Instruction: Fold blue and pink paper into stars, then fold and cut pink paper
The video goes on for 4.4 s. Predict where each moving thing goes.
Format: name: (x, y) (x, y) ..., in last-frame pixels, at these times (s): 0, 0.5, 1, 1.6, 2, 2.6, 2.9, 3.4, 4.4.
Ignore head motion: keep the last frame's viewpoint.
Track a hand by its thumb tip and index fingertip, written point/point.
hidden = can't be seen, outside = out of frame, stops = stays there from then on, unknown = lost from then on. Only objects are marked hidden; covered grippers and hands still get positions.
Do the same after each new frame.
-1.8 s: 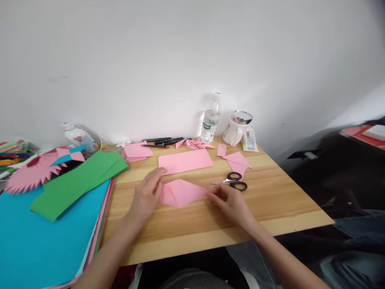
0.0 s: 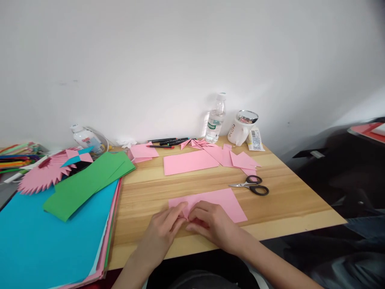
pink paper strip: (208, 206) (204, 202) (206, 201) (201, 201) (199, 199) stops
left hand: (183, 218)/(190, 205) (180, 211)/(182, 193) (176, 230)/(188, 216) (180, 229)/(189, 212) (176, 227)/(184, 212) (171, 224)/(183, 211) (173, 224)/(184, 211) (174, 223)/(184, 211) (181, 224)/(182, 209)
right hand: (188, 226)/(193, 227) (189, 215)/(193, 217) (195, 203)/(197, 206) (195, 198)/(196, 201) (195, 197)/(195, 200) (196, 198)/(195, 200) (196, 197)/(195, 200) stops

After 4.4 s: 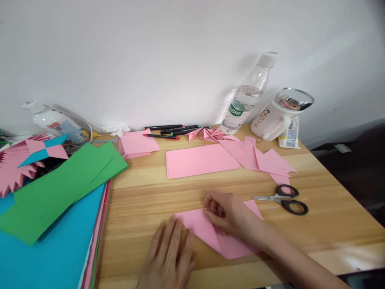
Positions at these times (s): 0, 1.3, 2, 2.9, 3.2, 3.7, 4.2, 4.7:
pink paper strip: (223, 231) (220, 211) stops
pink paper triangle: (274, 161) (274, 156) (287, 142) (280, 154) stops
left hand: (190, 255)/(191, 232) (175, 227)/(184, 214) (174, 227)/(184, 214) (175, 228)/(185, 214) (176, 231)/(185, 215) (179, 232)/(187, 215) (176, 233)/(186, 215) (174, 236)/(186, 216)
right hand: (208, 213)/(208, 215) (269, 174)/(262, 167) (302, 149)/(294, 151) (215, 216)/(205, 217) (210, 215)/(200, 214) (214, 225)/(199, 214) stops

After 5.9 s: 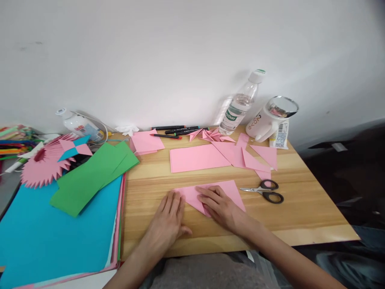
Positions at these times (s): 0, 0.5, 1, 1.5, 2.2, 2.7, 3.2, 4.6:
pink paper strip: (213, 197) (213, 197) (214, 198) (214, 197) (209, 198) (209, 198) (208, 198) (194, 181)
left hand: (190, 231)/(184, 198) (190, 234)/(184, 198) (198, 265)/(196, 209) (195, 266)/(200, 211) (195, 266)/(204, 211) (198, 253)/(200, 210) (199, 246)/(196, 207) (179, 201)/(180, 191)
right hand: (207, 206)/(197, 201) (207, 206)/(198, 201) (209, 204)/(197, 201) (188, 197)/(192, 191) (184, 190)/(186, 184) (175, 185)/(181, 178) (168, 177)/(178, 168) (211, 130)/(211, 128)

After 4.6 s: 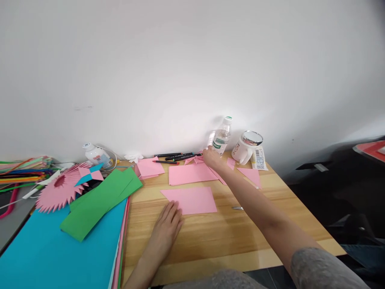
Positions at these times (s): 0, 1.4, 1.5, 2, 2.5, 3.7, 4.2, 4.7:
black pen with blue band: (188, 157) (182, 153) (190, 146) (192, 152) (180, 154) stops
black pen with green band: (179, 159) (179, 159) (179, 159) (179, 159) hidden (187, 154) (196, 150) (202, 151)
right hand: (205, 156)/(205, 155) (184, 155)/(183, 151) (188, 150)/(188, 147) (189, 156)/(189, 151) unknown

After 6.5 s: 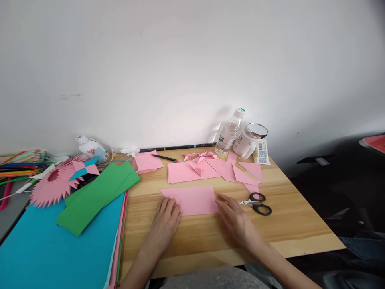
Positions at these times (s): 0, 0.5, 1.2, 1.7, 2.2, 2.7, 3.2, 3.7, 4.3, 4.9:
left hand: (179, 212)/(181, 210) (190, 204)/(193, 199) (184, 195)/(188, 190) (189, 197)/(192, 192) (195, 205)/(200, 199) stops
right hand: (221, 211)/(212, 203) (206, 204)/(206, 187) (201, 199)/(195, 196) (208, 207)/(197, 204) (216, 208)/(206, 206) (217, 211)/(206, 207) (215, 212)/(207, 210) stops

